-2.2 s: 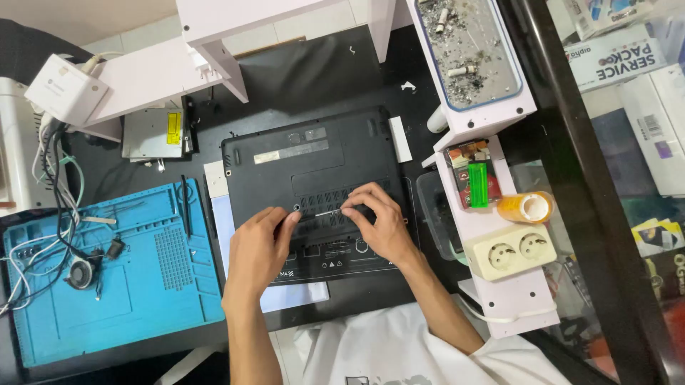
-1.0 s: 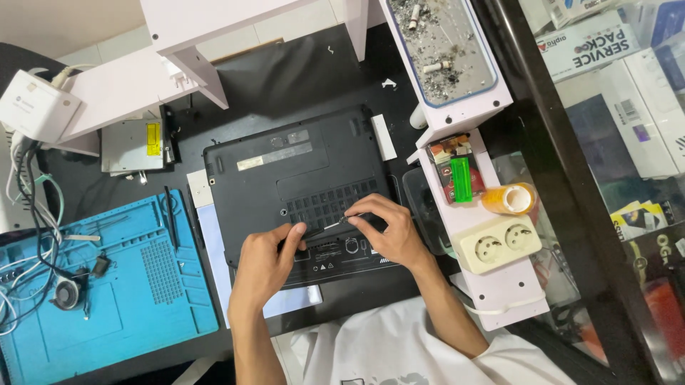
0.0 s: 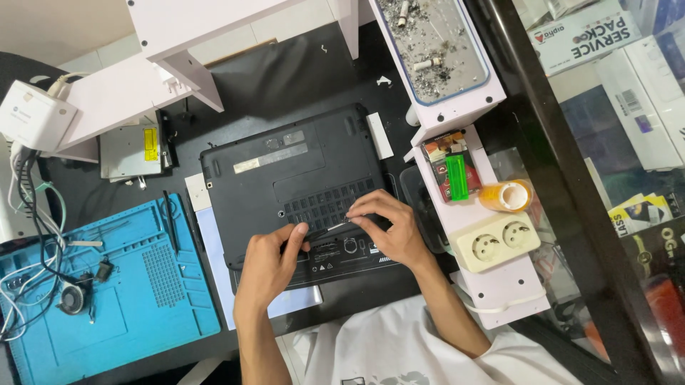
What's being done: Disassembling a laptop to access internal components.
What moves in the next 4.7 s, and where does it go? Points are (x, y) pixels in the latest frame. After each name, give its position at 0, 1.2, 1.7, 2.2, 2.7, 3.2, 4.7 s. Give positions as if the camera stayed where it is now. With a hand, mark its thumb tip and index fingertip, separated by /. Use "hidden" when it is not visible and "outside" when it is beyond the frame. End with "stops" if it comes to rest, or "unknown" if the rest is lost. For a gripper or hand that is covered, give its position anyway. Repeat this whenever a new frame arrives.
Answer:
black-handled screwdriver: (317, 232) (319, 223) (326, 222) (328, 218) (333, 215) (334, 196) hidden
left hand: (304, 224)/(302, 247) (308, 226)/(303, 229) (315, 224)/(309, 227) (318, 222)/(311, 223) (325, 221)/(316, 217) (325, 199)/(314, 197) (362, 170)/(366, 161)
right hand: (355, 219)/(353, 213) (388, 198)/(392, 194) (388, 199)/(388, 197) (391, 197)/(390, 195) (396, 194)/(392, 195) (387, 198)/(395, 177) (378, 204)/(381, 197)

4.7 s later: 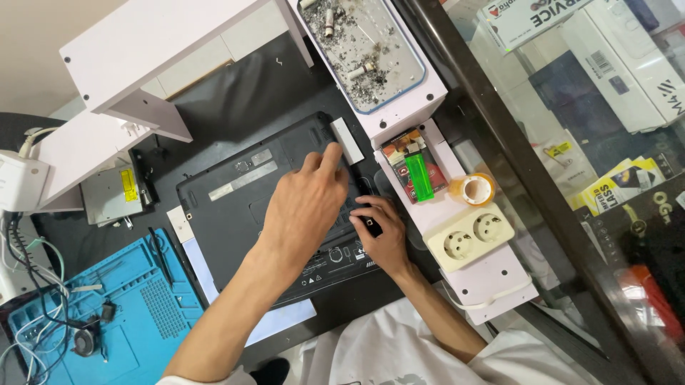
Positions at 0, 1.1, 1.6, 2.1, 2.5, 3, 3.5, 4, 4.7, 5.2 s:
black-handled screwdriver: hidden hidden hidden hidden (299, 186) (283, 200) (272, 212) (274, 236) (291, 246) (278, 243)
left hand: (322, 195)/(323, 186) (331, 180)/(329, 172) (325, 178)/(324, 173) (332, 182)/(318, 175) (295, 181)/(275, 184) (278, 193)/(263, 203) (264, 208)/(255, 219) (261, 235)/(259, 242) (284, 240)/(282, 247) (270, 248)/(271, 249)
right hand: (354, 219)/(356, 213) (354, 219)/(357, 212) (354, 219)/(357, 212) (355, 218)/(357, 212) (354, 217)/(357, 208) (340, 191)/(342, 179) (341, 188)/(345, 183) (346, 190)/(350, 184) (327, 221)/(328, 219) (345, 211)/(342, 192)

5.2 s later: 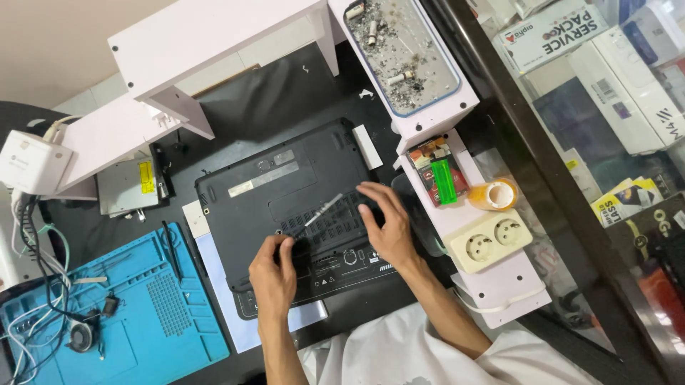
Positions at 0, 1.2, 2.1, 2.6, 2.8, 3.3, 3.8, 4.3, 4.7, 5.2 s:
black Acer laptop: (289, 203) (286, 198) (265, 219) (306, 274) (308, 273) (272, 275) (237, 256) (288, 252) (292, 249) (301, 241)
black-handled screwdriver: (303, 229) (186, 245) (186, 245) (186, 245) (186, 245) (186, 245) (186, 245) (186, 245) (186, 245) hidden
left hand: (286, 238)/(286, 240) (234, 247)/(212, 250) (194, 264)/(187, 267) (223, 313)/(227, 316) (226, 312)/(231, 312) (220, 338)/(183, 327) unknown
right hand: (362, 206)/(361, 187) (355, 203)/(373, 167) (379, 233)/(372, 190) (413, 234)/(378, 243) (409, 236)/(382, 243) (379, 247)/(374, 225) (330, 227)/(320, 220) (315, 255)/(308, 218) (330, 250)/(315, 224) (365, 230)/(339, 212)

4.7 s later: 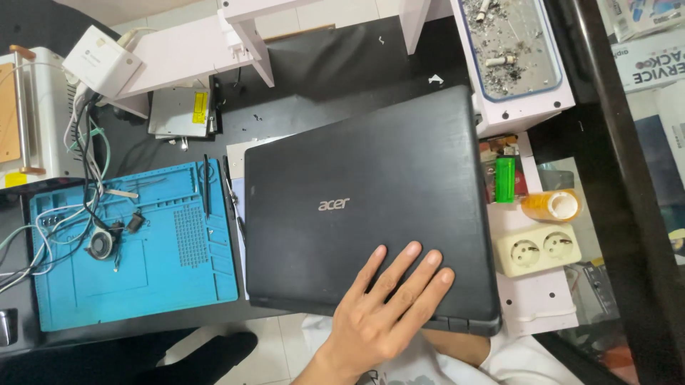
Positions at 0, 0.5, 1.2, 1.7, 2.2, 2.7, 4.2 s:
black Acer laptop: (359, 209) (356, 207) (312, 222) (435, 194) (650, 176) outside outside
left hand: (426, 291)/(444, 269) (281, 250)/(254, 221) (196, 273)/(210, 255) (242, 232)/(257, 207) (449, 84)/(457, 94) outside outside
right hand: (367, 228)/(354, 200) (406, 217)/(381, 195) (434, 272)/(421, 213) (531, 327)/(541, 265) (672, 339)/outside outside outside

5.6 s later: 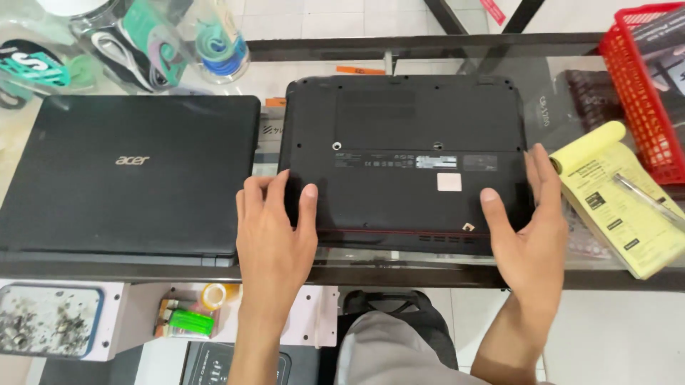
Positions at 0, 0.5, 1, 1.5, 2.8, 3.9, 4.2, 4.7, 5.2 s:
small black laptop with red trim: (405, 158) (388, 157) (393, 166) (383, 171) outside outside outside outside outside
left hand: (312, 188)/(289, 174) (291, 188)/(264, 177) (290, 208)/(269, 191) (269, 272)/(244, 268) outside outside outside outside outside
right hand: (487, 194)/(537, 151) (474, 193)/(518, 154) (510, 218)/(563, 174) (502, 244)/(564, 175) outside outside outside outside outside

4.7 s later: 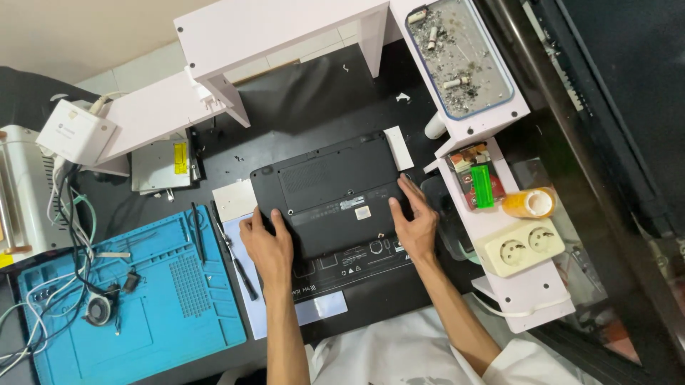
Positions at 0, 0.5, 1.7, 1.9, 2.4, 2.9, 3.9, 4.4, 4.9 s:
black-handled screwdriver: (236, 260) (236, 260) (321, 191) (333, 173) (343, 118) (353, 111) (356, 116) (358, 118) (352, 120)
left hand: (275, 213)/(257, 207) (261, 241)/(247, 234) (315, 217)/(311, 209) (321, 204)/(318, 200) (307, 164)/(315, 148) (316, 141)/(324, 136) (320, 130)/(326, 124) (319, 141)/(326, 122) (316, 137)/(323, 125)
right hand: (390, 201)/(401, 177) (391, 195)/(394, 175) (386, 194)/(388, 179) (386, 192)/(389, 177) (388, 190)/(396, 170) (388, 189)/(394, 171) (388, 188)/(395, 171) (388, 188)/(395, 171) (384, 192)/(384, 182)

